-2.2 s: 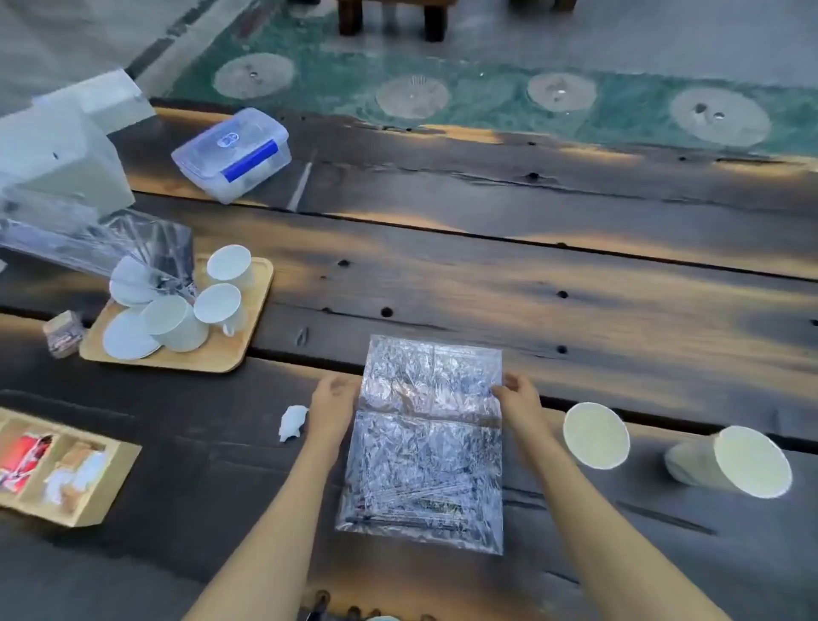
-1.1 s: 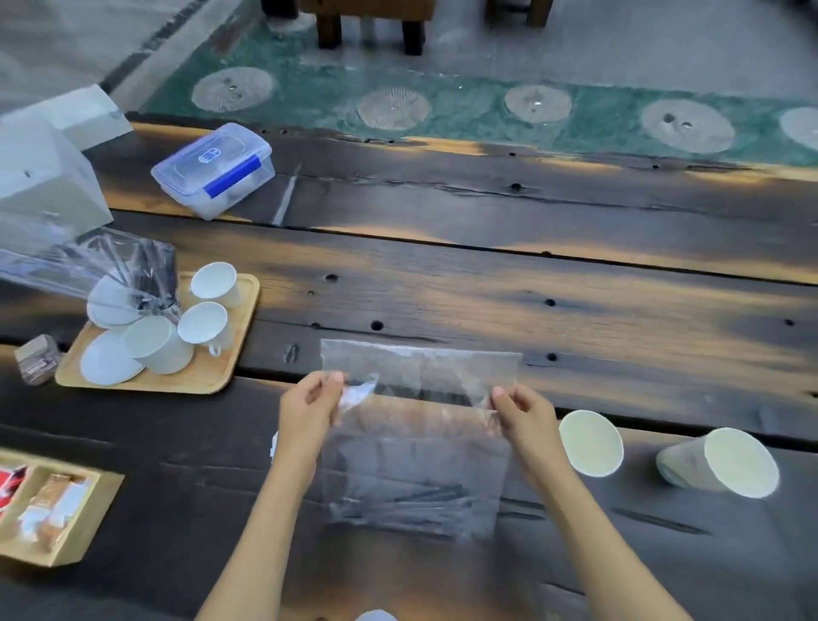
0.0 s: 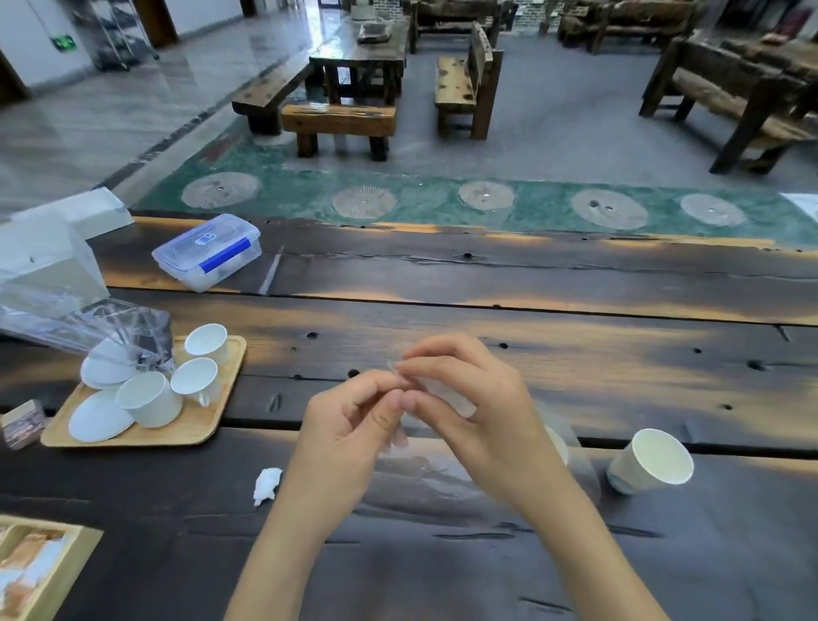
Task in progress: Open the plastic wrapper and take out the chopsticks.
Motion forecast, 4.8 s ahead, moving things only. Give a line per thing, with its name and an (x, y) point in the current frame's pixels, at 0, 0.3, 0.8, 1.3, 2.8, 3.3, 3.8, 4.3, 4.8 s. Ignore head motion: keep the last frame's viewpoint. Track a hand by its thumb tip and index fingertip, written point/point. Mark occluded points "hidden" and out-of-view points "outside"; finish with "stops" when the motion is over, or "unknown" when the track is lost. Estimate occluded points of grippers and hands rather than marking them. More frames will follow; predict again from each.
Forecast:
clear plastic bag: (467, 471) (439, 500) (440, 460) (434, 436) (453, 354) (423, 382) (415, 387) (431, 395) (464, 420)
bunch of bare black chopsticks: hidden hidden hidden hidden (364, 433) (300, 415) (284, 409) (302, 407) (333, 421)
bunch of plastic-sleeved chopsticks: hidden hidden hidden hidden (369, 435) (308, 415) (293, 409) (310, 406) (343, 423)
left hand: (404, 390)/(423, 397) (412, 404)/(427, 419) (420, 378)/(421, 385) (333, 344)/(341, 341) (375, 411)/(376, 413) (322, 401)/(321, 397) (310, 402)/(307, 397) (325, 395)/(327, 391) (347, 413)/(354, 403)
right hand: (405, 387)/(402, 369) (422, 380)/(416, 389) (439, 360)/(440, 359) (540, 393)/(522, 402) (585, 326)/(590, 317) (545, 328)/(533, 270) (546, 334)/(529, 322) (531, 348)/(538, 357) (566, 361)/(559, 368)

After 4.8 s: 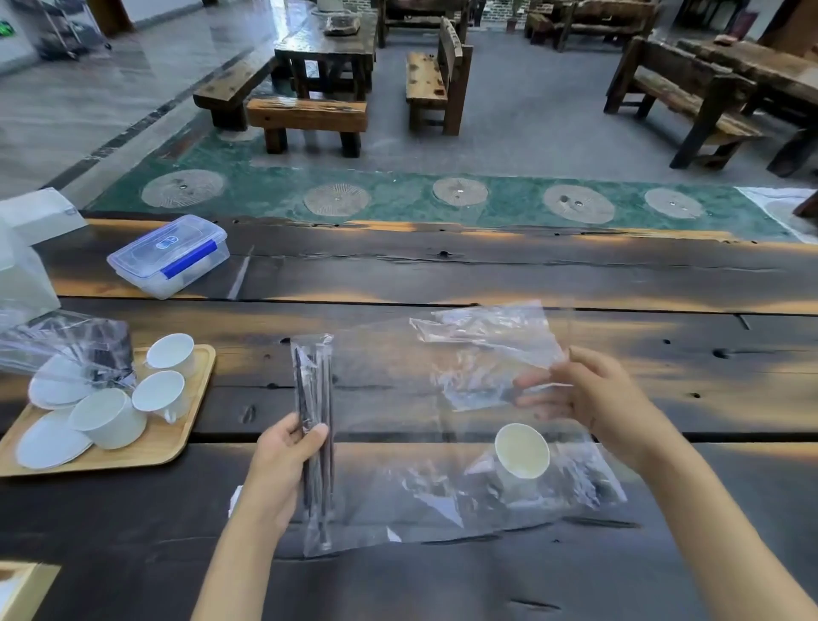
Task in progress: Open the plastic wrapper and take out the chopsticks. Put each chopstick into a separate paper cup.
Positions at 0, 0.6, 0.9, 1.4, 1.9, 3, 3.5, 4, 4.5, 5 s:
clear plastic bag: (447, 429) (513, 483) (518, 492) (479, 528) (463, 517) (282, 489) (298, 472) (316, 446) stops
bunch of bare black chopsticks: (311, 435) (376, 436) (397, 435) (405, 459) (390, 479) (454, 408) (433, 493) (428, 513) (431, 508) (433, 506)
bunch of plastic-sleeved chopsticks: (321, 438) (386, 445) (403, 442) (406, 470) (386, 487) (444, 412) (429, 488) (432, 502) stops
left hand: (325, 427)/(333, 416) (389, 438)/(385, 411) (388, 419)/(401, 427) (393, 438)/(397, 443) (360, 409)/(368, 431) (234, 535)/(236, 529) (270, 537)/(280, 545) (390, 577)/(398, 565) (398, 516)/(392, 522) (401, 519)/(406, 512)
right hand: (549, 365)/(541, 373) (434, 461)/(413, 438) (412, 432)/(404, 421) (395, 444)/(395, 448) (363, 450)/(368, 466) (446, 389)/(449, 381) (424, 470)/(423, 466) (434, 487)/(434, 483) (477, 521)/(470, 513) (463, 507)/(464, 505)

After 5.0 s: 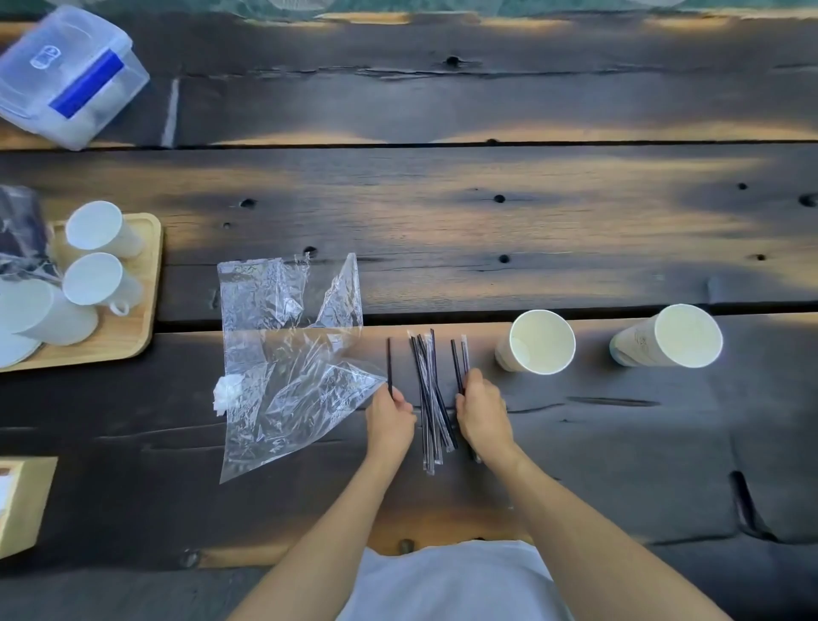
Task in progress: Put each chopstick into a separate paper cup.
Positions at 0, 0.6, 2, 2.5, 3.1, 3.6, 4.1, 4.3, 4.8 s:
bunch of bare black chopsticks: (435, 394) (440, 385) (428, 379) (451, 397) (616, 332) (554, 333) stops
left hand: (399, 408)/(404, 403) (413, 384)/(409, 392) (416, 377)/(422, 384) (457, 400)/(465, 419) (408, 387)/(421, 389) (392, 393)/(404, 390) (422, 394)/(432, 381) (434, 399)/(447, 390) (432, 383)/(454, 387)
right hand: (468, 394)/(469, 391) (464, 378)/(468, 389) (431, 371)/(429, 379) (441, 378)/(431, 368) (618, 328)/(619, 320) (639, 328)/(633, 310) (447, 396)/(438, 389) (438, 395)/(431, 389) (429, 381)/(421, 383)

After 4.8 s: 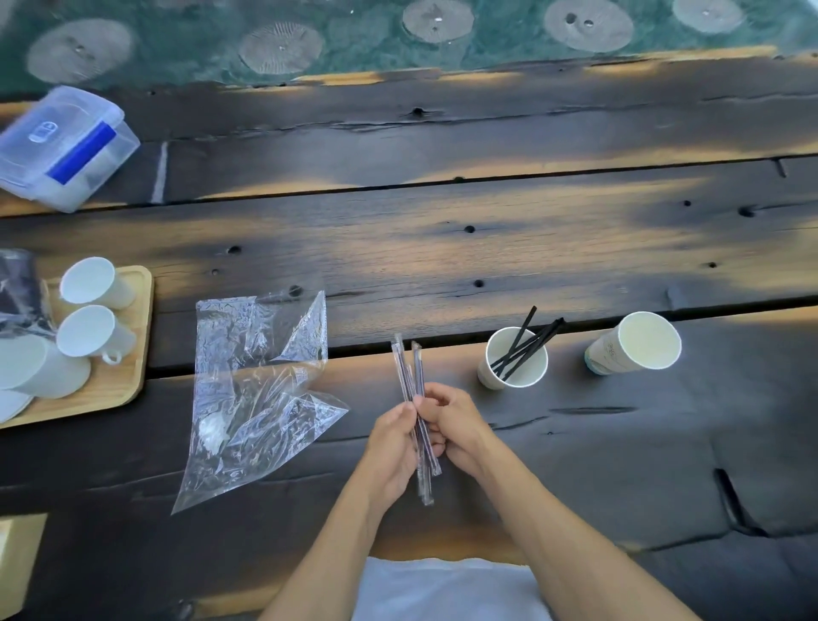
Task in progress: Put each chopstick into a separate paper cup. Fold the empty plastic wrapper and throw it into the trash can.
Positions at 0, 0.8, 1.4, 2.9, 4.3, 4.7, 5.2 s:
clear plastic bag: (258, 393) (258, 393) (258, 393) (359, 393) stops
bunch of plastic-sleeved chopsticks: (415, 420) outside (694, 345) (663, 342) stops
left hand: (416, 404)/(437, 406) (503, 469)/(481, 413) (502, 482)/(484, 416) (282, 474)/(306, 472) (348, 462)/(361, 467) (289, 483)/(283, 516) (276, 334)/(270, 335)
right hand: (413, 403)/(405, 405) (792, 374)/(816, 373) (707, 335)/(716, 316) (417, 441)/(419, 435) (420, 389)/(420, 398) (424, 383)/(434, 399) (428, 322)/(423, 315)

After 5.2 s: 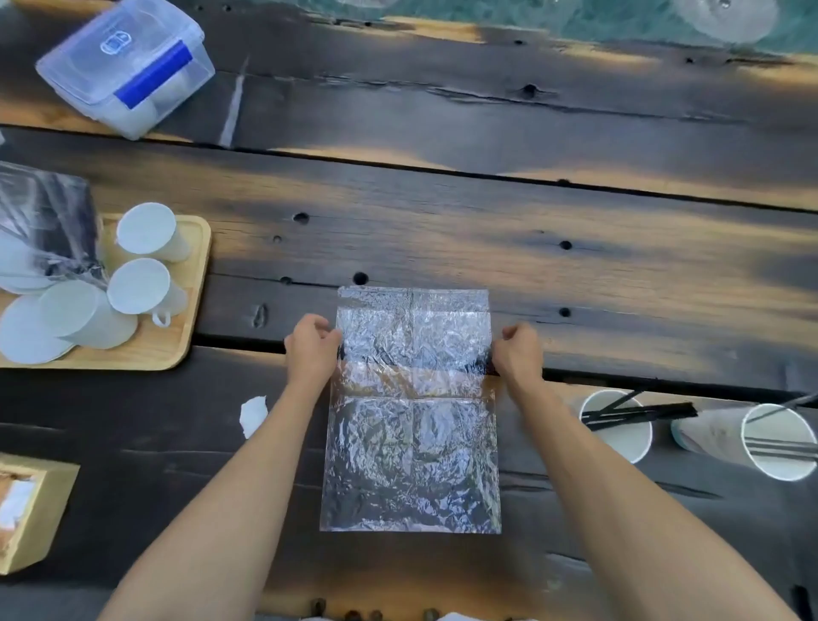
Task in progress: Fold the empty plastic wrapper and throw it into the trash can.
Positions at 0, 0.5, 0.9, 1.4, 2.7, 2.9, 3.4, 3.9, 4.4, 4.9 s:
clear plastic bag: (413, 407) (414, 398) (407, 433) (395, 463) (397, 445) (400, 440) (412, 437) (394, 441) (411, 432) (424, 443)
left hand: (336, 330)/(328, 327) (341, 323)/(345, 322) (316, 336)/(321, 332) (283, 466)/(300, 453) (348, 469)/(353, 468) (382, 475)/(392, 415) (402, 475)/(407, 412) (381, 436)/(380, 408) (361, 408)/(371, 392) (375, 434)/(378, 448)
right hand: (503, 348)/(498, 338) (492, 333)/(487, 329) (496, 344)/(504, 340) (499, 466)/(498, 463) (516, 463)/(507, 459) (478, 438)/(483, 437) (478, 432)/(480, 428) (386, 432)/(393, 407) (386, 458)/(385, 436) (455, 408)/(463, 400)

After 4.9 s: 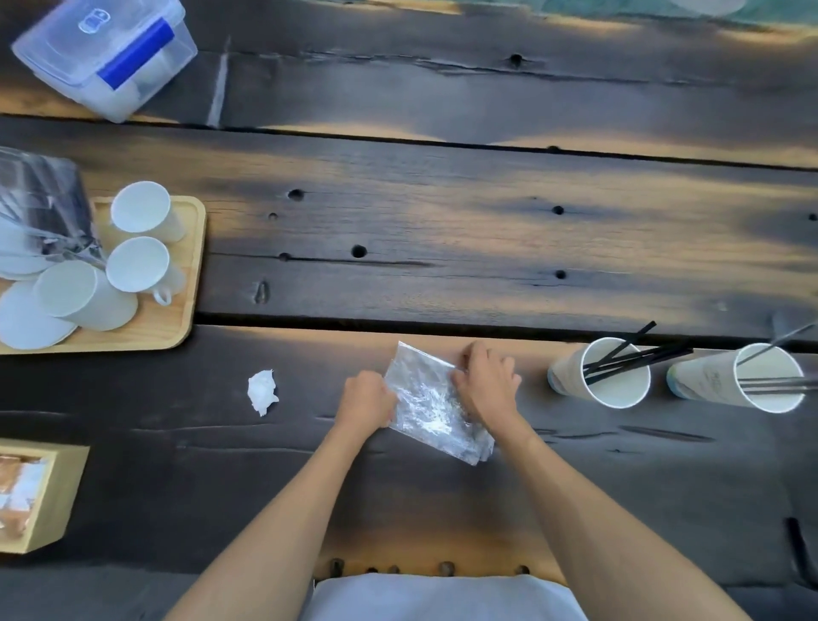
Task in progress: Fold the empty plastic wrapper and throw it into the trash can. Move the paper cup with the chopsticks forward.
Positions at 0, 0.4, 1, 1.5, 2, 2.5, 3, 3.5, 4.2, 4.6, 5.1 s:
clear plastic bag: (432, 403) (442, 413) (428, 413) (379, 457) outside outside (350, 607) (344, 607) (344, 607) hidden hidden
left hand: (383, 398)/(387, 412) (390, 382)/(381, 388) (374, 387)/(367, 392) (335, 499)/(344, 502) outside outside outside outside outside outside outside/(767, 397)
right hand: (460, 369)/(467, 362) (445, 380)/(440, 372) (460, 373)/(470, 380) (430, 451)/(426, 443) outside outside (368, 584)/(364, 580) (345, 607)/(339, 599) outside (625, 616)/(688, 477) outside

